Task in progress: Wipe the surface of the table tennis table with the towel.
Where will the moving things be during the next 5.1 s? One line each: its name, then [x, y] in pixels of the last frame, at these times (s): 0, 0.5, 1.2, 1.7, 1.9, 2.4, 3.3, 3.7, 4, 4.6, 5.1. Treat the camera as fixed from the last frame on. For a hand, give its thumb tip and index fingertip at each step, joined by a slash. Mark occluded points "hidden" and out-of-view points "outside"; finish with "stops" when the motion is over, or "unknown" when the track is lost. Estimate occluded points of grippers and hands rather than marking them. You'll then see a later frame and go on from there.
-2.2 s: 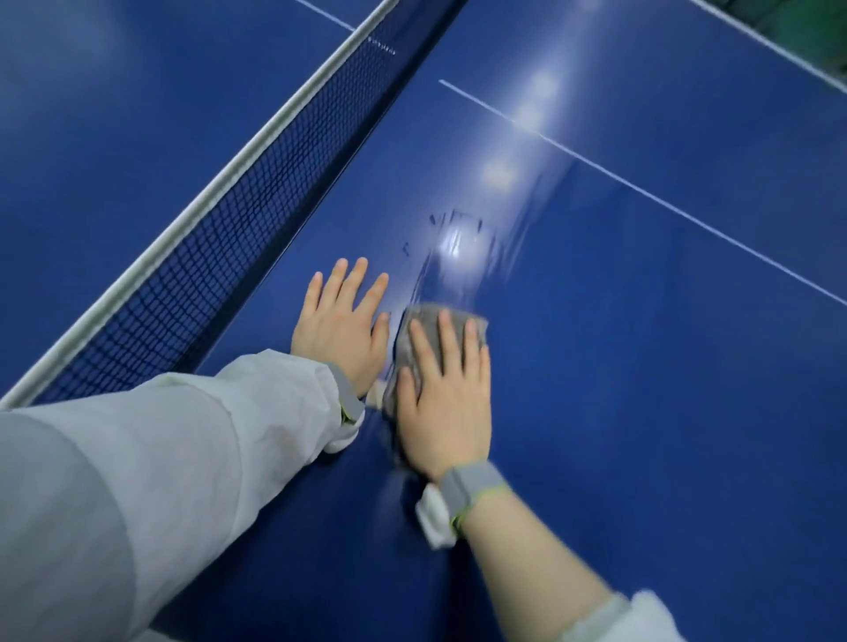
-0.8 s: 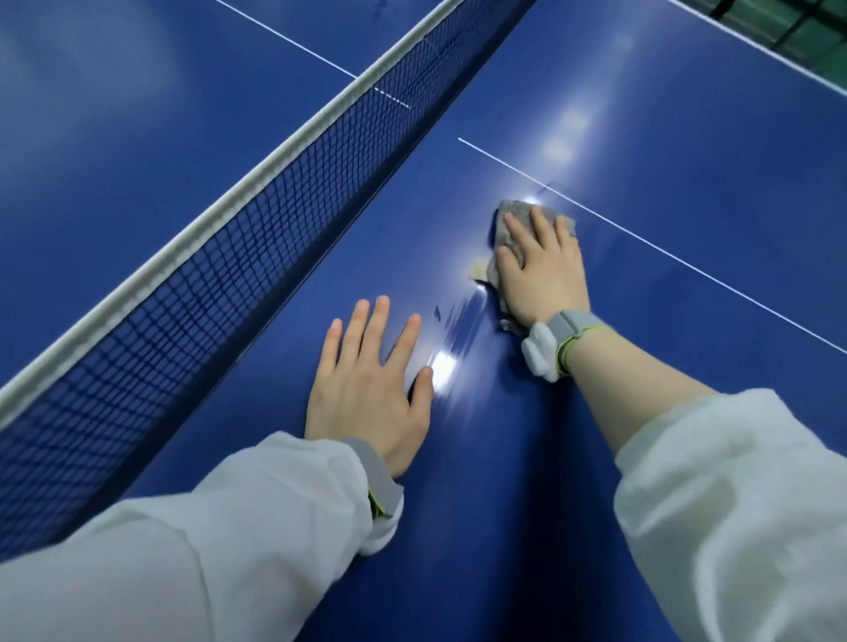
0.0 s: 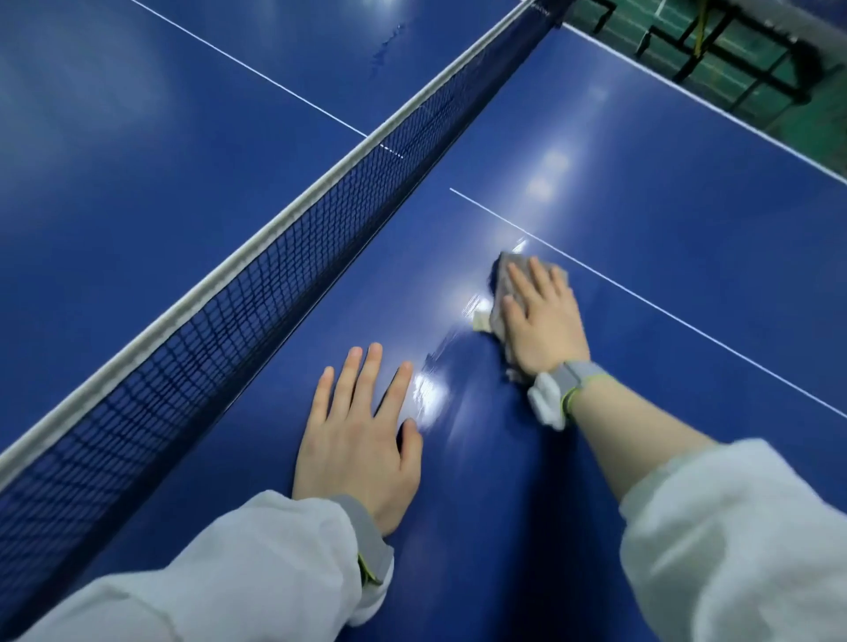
gray folded towel: [527, 302] [544, 280] [425, 290] [454, 213] [449, 258] [362, 443] [425, 265] [307, 502] [260, 611] [424, 335] [304, 594]
left hand: [403, 420]/[397, 369] [410, 424]/[400, 370] [407, 426]/[396, 368] [413, 432]/[404, 372] [424, 428]/[405, 369] [309, 486]/[290, 434] [323, 494]/[298, 429] [244, 516]/[238, 439] [190, 619]/[193, 490] [222, 576]/[218, 490] [182, 630]/[192, 512]
right hand: [510, 297]/[513, 269] [530, 271]/[542, 247] [407, 288]/[398, 256] [431, 204]/[436, 178] [425, 250]/[428, 217] [330, 465]/[314, 410] [397, 264]/[393, 231] [271, 541]/[269, 469] outside/[207, 565] [401, 333]/[397, 297] [271, 629]/[277, 541]

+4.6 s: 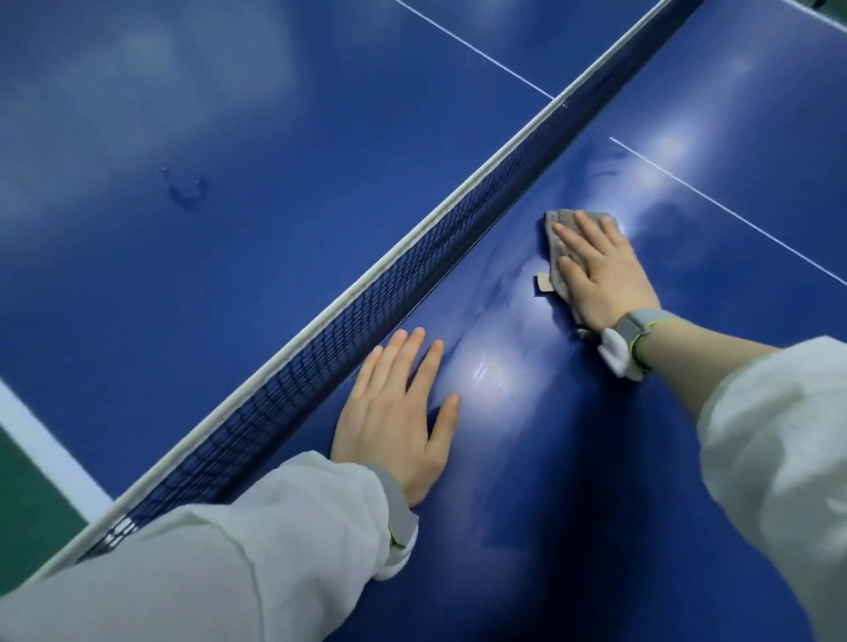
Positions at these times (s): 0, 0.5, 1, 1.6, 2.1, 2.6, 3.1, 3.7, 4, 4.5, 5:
gray folded towel: [582, 261] [494, 424] [399, 572] [484, 287] [416, 380] [269, 603] outside outside [226, 618] [264, 640] outside
left hand: [449, 389]/[432, 342] [438, 405]/[427, 344] [372, 501]/[360, 413] [385, 495]/[373, 426] [369, 514]/[350, 419] outside/[224, 508] outside/[247, 476] outside/[239, 554] outside/[73, 521] outside/[232, 578] outside/[343, 638]
right hand: [563, 256]/[560, 226] [473, 438]/[471, 386] [364, 582]/[356, 514] [458, 280]/[459, 256] [384, 388]/[385, 341] outside/[215, 544] outside/[519, 627] outside/[429, 638] outside/[214, 559] outside/[250, 593] outside

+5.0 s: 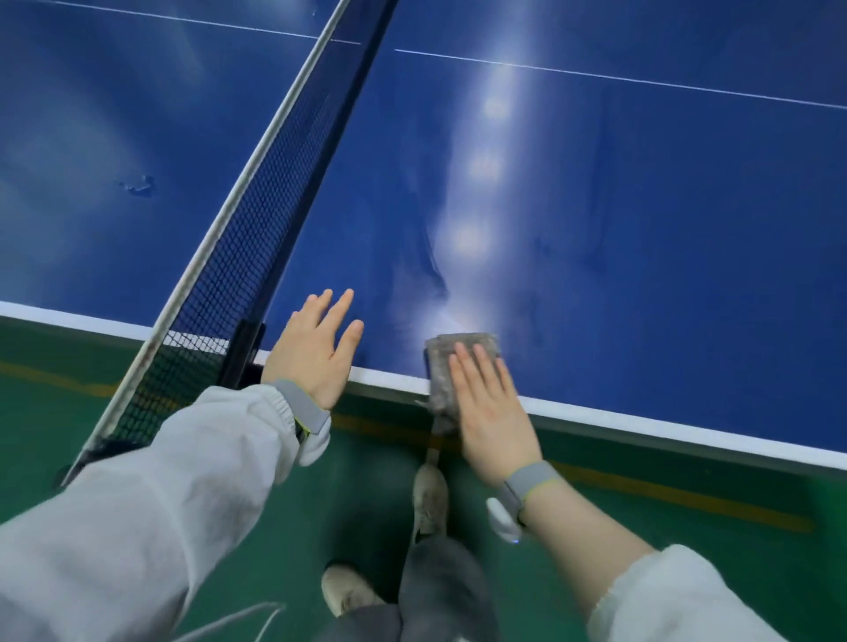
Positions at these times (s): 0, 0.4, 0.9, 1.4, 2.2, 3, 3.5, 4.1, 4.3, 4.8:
gray folded towel: [463, 375] [533, 385] [480, 372] [553, 389] outside [800, 427] outside outside outside outside
left hand: [356, 323]/[346, 289] [412, 376]/[391, 334] [420, 373]/[396, 332] [493, 381]/[460, 340] [773, 406]/[725, 350] [782, 406]/[733, 351] [801, 413]/[737, 366] outside outside outside
right hand: [467, 410]/[462, 360] [518, 419]/[526, 368] [462, 409]/[473, 350] [543, 432]/[549, 369] outside [779, 468]/[800, 407] outside/[846, 417] outside outside outside

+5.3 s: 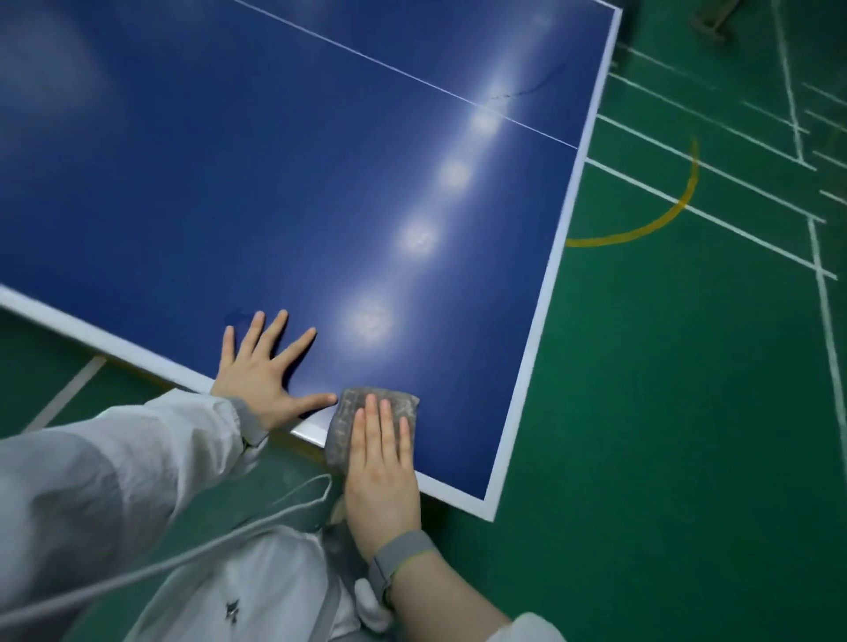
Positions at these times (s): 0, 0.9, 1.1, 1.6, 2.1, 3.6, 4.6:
gray folded towel: [373, 432] [479, 485] [482, 460] [504, 394] [547, 247] [554, 203] [580, 139]
left hand: [337, 394]/[313, 325] [435, 439]/[385, 416] [441, 436]/[394, 422] [468, 413]/[394, 424] [527, 324]/[467, 344] [565, 219]/[520, 233] [584, 139]/[545, 139]
right hand: [361, 460]/[372, 409] [509, 503]/[469, 473] [510, 477]/[467, 457] [528, 391]/[488, 389] [569, 256]/[537, 242] [576, 226]/[548, 198] [597, 149]/[569, 140]

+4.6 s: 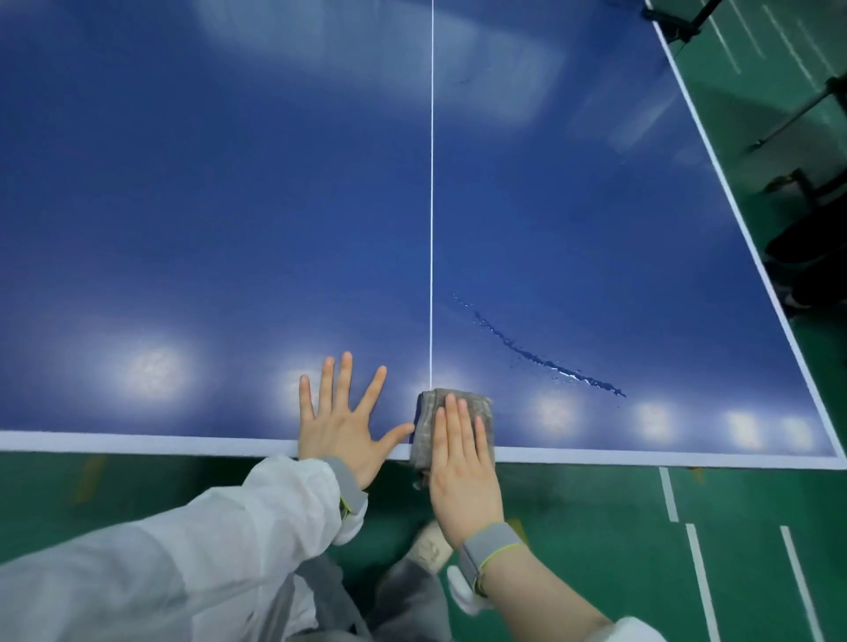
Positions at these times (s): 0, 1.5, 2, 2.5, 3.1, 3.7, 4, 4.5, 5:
gray folded towel: [453, 430] [739, 444] [722, 441] [784, 442] [815, 437] [819, 434] [791, 431] [769, 418] [810, 415]
left hand: [411, 420]/[379, 361] [699, 439]/[651, 384] [695, 442]/[646, 386] [730, 428]/[679, 392] [820, 471]/[781, 446] outside/[783, 467] outside/[793, 471] outside/[787, 465] outside/[791, 461]
right hand: [442, 463]/[449, 417] [721, 478]/[737, 426] [706, 481]/[718, 427] [801, 469]/[776, 429] [826, 454]/[817, 434] [833, 461]/[793, 441] [802, 456]/[763, 443] [781, 444]/[751, 435] [820, 436]/[785, 422]

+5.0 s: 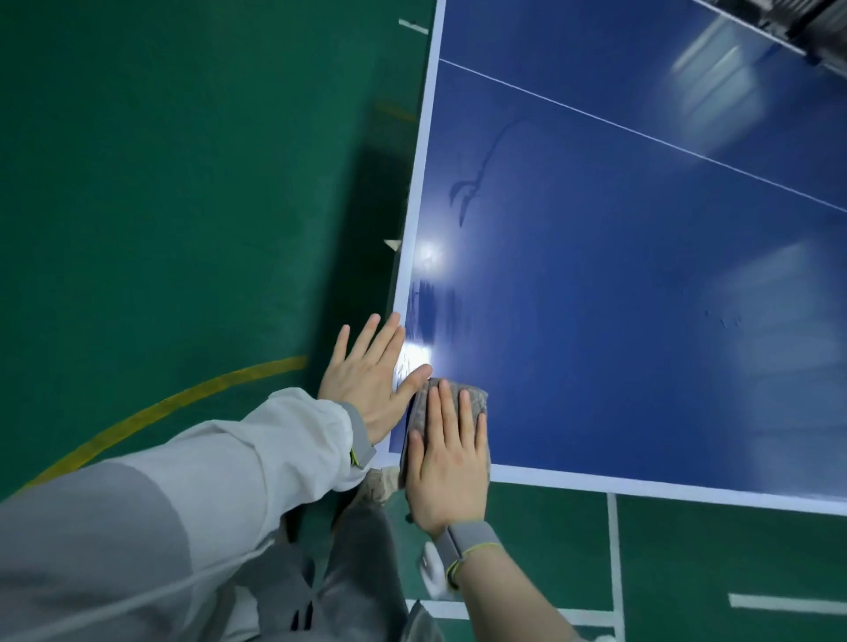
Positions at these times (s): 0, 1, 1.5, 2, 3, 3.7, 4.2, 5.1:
gray folded towel: [446, 432] [467, 261] [451, 301] [468, 173] [452, 227] [460, 82] [487, 126] [515, 159]
left hand: [425, 366]/[403, 321] [447, 304]/[407, 276] [444, 296]/[404, 272] [446, 239]/[405, 226] [451, 214]/[410, 206] [461, 210]/[438, 196] [463, 214]/[439, 195] [478, 166]/[459, 149]
right hand: [419, 429]/[437, 393] [446, 250]/[451, 223] [429, 299]/[420, 270] [451, 166]/[449, 149] [440, 227]/[426, 208] [447, 71]/[448, 59] [472, 115]/[472, 100] [503, 145]/[502, 133]

